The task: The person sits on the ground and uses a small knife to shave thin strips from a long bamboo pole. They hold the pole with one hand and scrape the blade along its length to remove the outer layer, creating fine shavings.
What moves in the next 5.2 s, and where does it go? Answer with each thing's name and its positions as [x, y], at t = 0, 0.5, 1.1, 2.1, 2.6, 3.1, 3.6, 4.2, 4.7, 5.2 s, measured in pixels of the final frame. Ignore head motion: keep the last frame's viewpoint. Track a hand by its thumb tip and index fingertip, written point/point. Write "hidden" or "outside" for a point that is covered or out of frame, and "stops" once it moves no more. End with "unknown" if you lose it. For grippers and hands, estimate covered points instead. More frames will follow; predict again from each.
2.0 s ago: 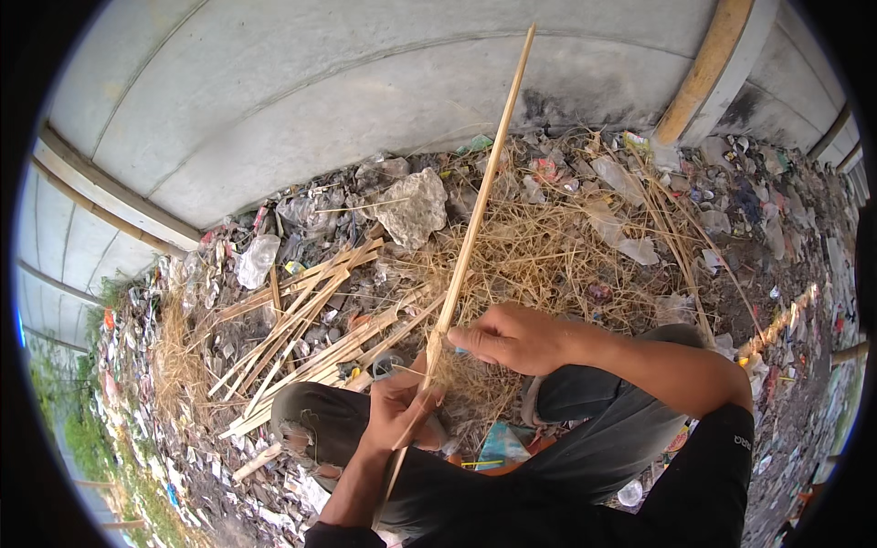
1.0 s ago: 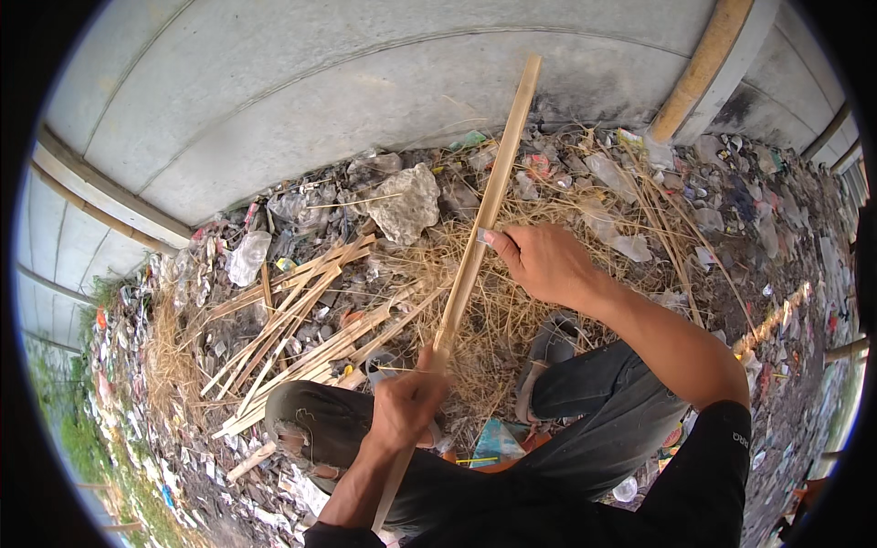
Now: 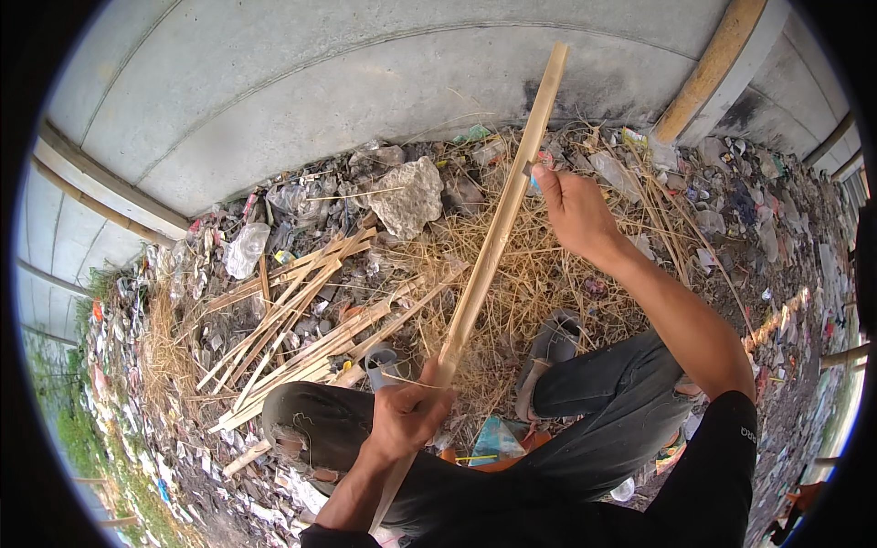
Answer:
long bamboo strip: [477, 285] [464, 283] [458, 277] [469, 273] [476, 276] [471, 278] [459, 279] [453, 276] [454, 267] [450, 263]
blue utility knife: [536, 181] [492, 263] [477, 284] [469, 341] [497, 280] [479, 395] [523, 223] [505, 217] [495, 262] [483, 294]
left hand: [448, 394]/[441, 390] [439, 390]/[437, 386] [438, 384]/[430, 373] [445, 386]/[438, 365] [449, 382]/[432, 351] [447, 383]/[434, 343] [449, 373]/[430, 350] [441, 377]/[431, 373] [442, 380]/[435, 372] [439, 381]/[438, 361]
right hand: [536, 169]/[550, 212] [493, 246]/[512, 267] [477, 272]/[499, 301] [467, 312]/[504, 337] [474, 294]/[514, 306] [480, 409]/[507, 385] [509, 226]/[514, 214] [489, 238]/[483, 218] [487, 262]/[484, 241] [468, 301]/[464, 285]

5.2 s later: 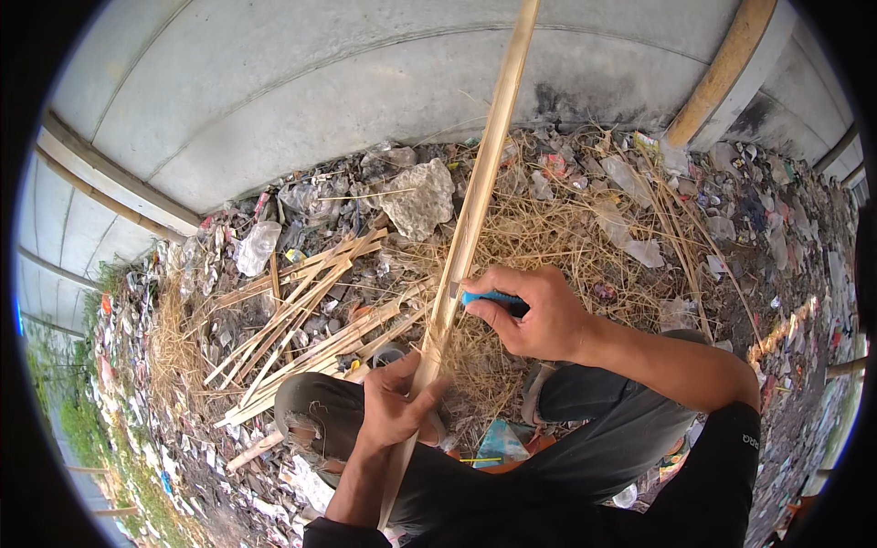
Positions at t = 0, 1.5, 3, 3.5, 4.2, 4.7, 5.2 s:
long bamboo strip: [458, 267] [462, 270] [491, 276] [459, 279] [460, 278] [457, 280] [478, 284]
blue utility knife: [489, 299] [485, 315] [490, 334] [500, 304] [544, 211] [473, 329] [643, 145]
left hand: [445, 384]/[444, 363] [448, 381]/[445, 370] [461, 386]/[451, 380] [452, 374]/[439, 358] [452, 372]/[431, 338] [447, 377]/[429, 342] [447, 401]/[434, 365]
right hand: [474, 305]/[471, 290] [478, 321]/[489, 310] [478, 355]/[498, 343] [473, 350]/[500, 325] [535, 223]/[554, 235] [461, 340]/[490, 331] [620, 133]/[626, 161]

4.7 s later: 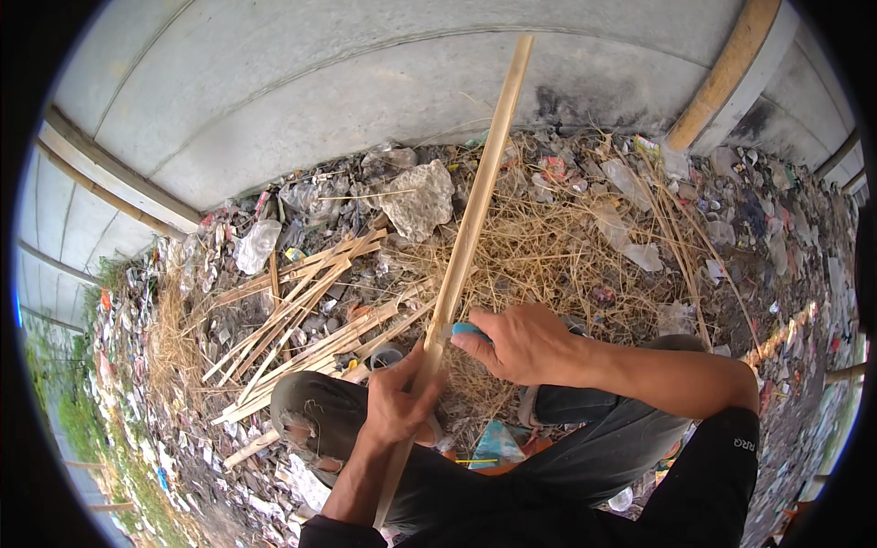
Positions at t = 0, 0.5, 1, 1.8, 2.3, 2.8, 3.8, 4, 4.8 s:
long bamboo strip: [454, 281] [475, 286] [481, 285] [476, 307] [448, 280] [445, 290] [482, 297] [504, 303] [450, 305]
blue utility knife: [469, 330] [641, 148] [513, 253] [540, 184] [461, 336] [466, 314] [583, 195] [606, 169] [471, 318]
left hand: [443, 377]/[425, 342] [442, 401]/[430, 366] [457, 387]/[446, 347] [448, 396]/[431, 356] [438, 374]/[416, 334] [429, 384]/[411, 344] [419, 434]/[429, 391] [429, 429]/[441, 387] [444, 387]/[441, 351]
right hand: [457, 341]/[486, 332] [619, 136]/[624, 164] [478, 274]/[502, 285] [523, 200]/[546, 226] [456, 335]/[485, 328] [452, 337]/[484, 329] [656, 128]/[642, 162] [583, 155]/[575, 181] [450, 341]/[482, 329]

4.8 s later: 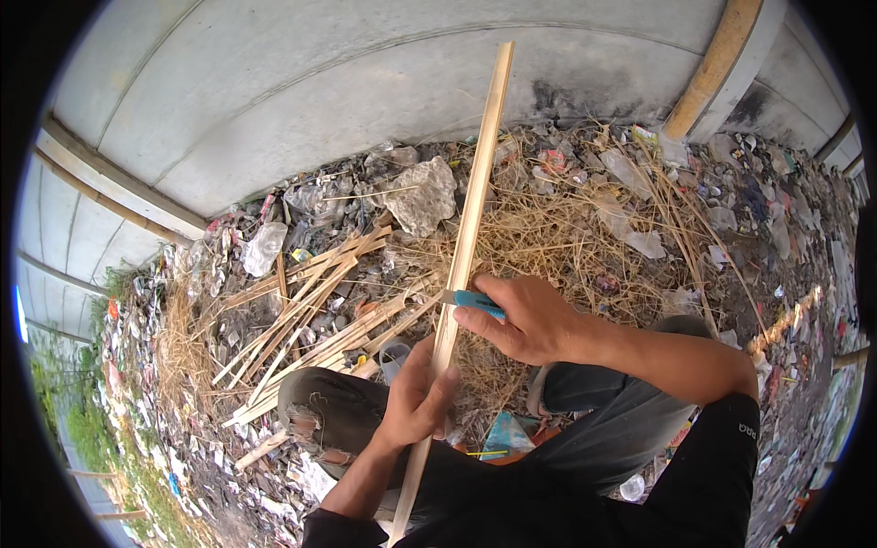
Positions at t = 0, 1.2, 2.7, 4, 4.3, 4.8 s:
long bamboo strip: [456, 290] [451, 291] [546, 337] [571, 479] [569, 467] [481, 404]
blue utility knife: [477, 301] [474, 314] [684, 159] [722, 392] [676, 397] [598, 358]
left hand: [452, 371]/[448, 337] [441, 383]/[433, 343] [459, 457]/[474, 390] [440, 521]/[427, 497] [461, 523]/[453, 500] [419, 476]/[414, 457]
right hand: [457, 322]/[488, 313] [470, 312]/[499, 306] [683, 103]/[674, 135] [759, 367]/[735, 352] [711, 363]/[688, 359] [595, 361]/[581, 364]

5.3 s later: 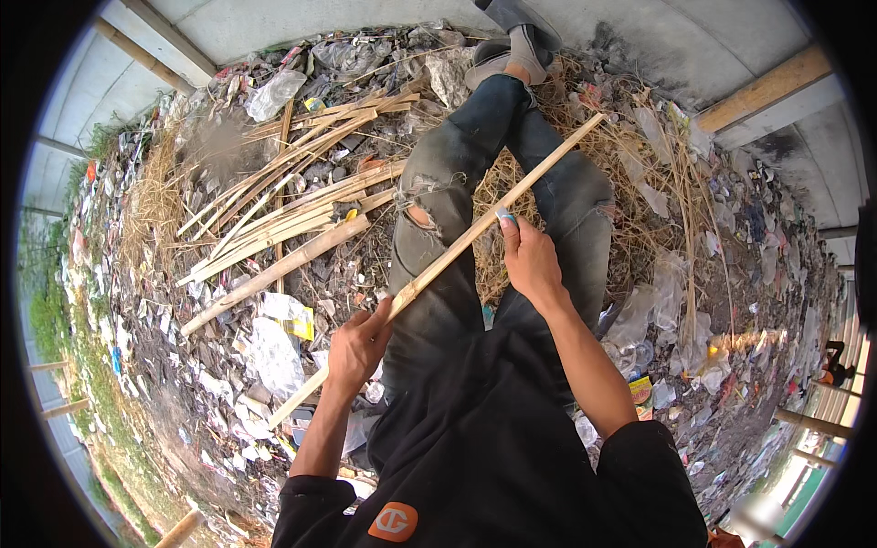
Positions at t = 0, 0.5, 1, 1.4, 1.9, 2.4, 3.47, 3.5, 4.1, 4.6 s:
long bamboo strip: [438, 266] [437, 269] [438, 264] [442, 261] [442, 261] [436, 261] [436, 262] [437, 260] [441, 254] [452, 239]
blue utility knife: [506, 216] [512, 205] [501, 205] [489, 230] [472, 265] [497, 284] [480, 220] [463, 240] hidden hidden
left hand: [387, 325]/[388, 298] [398, 317]/[398, 291] [400, 315]/[400, 289] [403, 315]/[403, 289] [407, 304]/[407, 275] [415, 298]/[412, 267] stops
right hand: [504, 218]/[509, 232] [499, 214]/[497, 229] [496, 210]/[493, 230] [444, 273]/[453, 294] [446, 258]/[473, 279] [474, 279]/[483, 288] [477, 229]/[484, 249] [467, 242]/[475, 260] [449, 257]/[458, 285] [451, 257]/[457, 279]

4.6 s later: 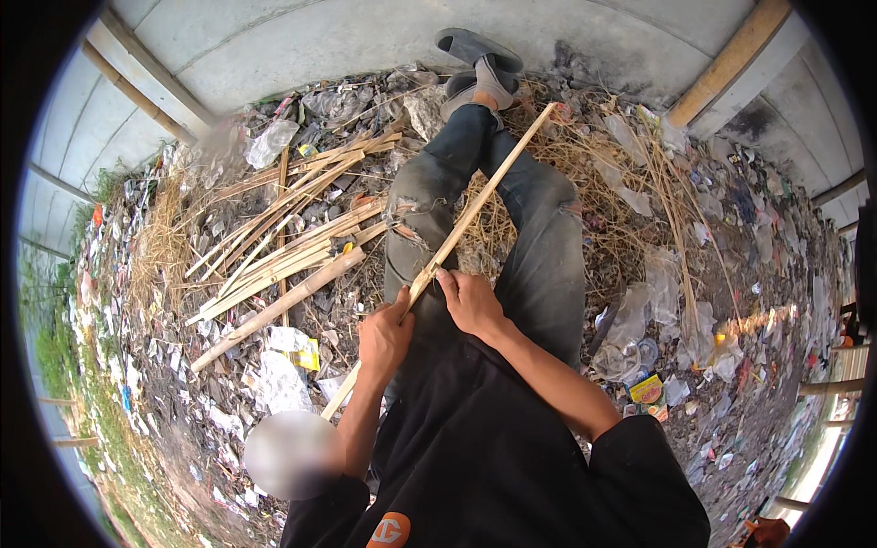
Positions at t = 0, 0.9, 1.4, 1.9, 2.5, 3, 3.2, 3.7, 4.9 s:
long bamboo strip: [438, 259] [436, 267] [427, 263] [430, 262] [428, 257] [435, 257] [432, 266] [434, 266] [428, 274]
blue utility knife: hidden [443, 278] [433, 308] [479, 195] [466, 241] [454, 282] [449, 299] [448, 278] [458, 309]
left hand: [407, 318]/[405, 288] [410, 319]/[407, 290] [411, 311]/[407, 287] [408, 309]/[404, 291] [409, 305]/[402, 290] [408, 307]/[404, 293] [413, 310]/[407, 293] [415, 311]/[409, 289] [424, 343]/[411, 287]
right hand: [438, 274]/[448, 296] [422, 281]/[442, 285] [418, 318]/[444, 318] [479, 199]/[488, 220] [434, 247]/[447, 264] [426, 269]/[438, 289] [429, 270]/[448, 301] [423, 278]/[445, 292] [438, 331]/[462, 332]

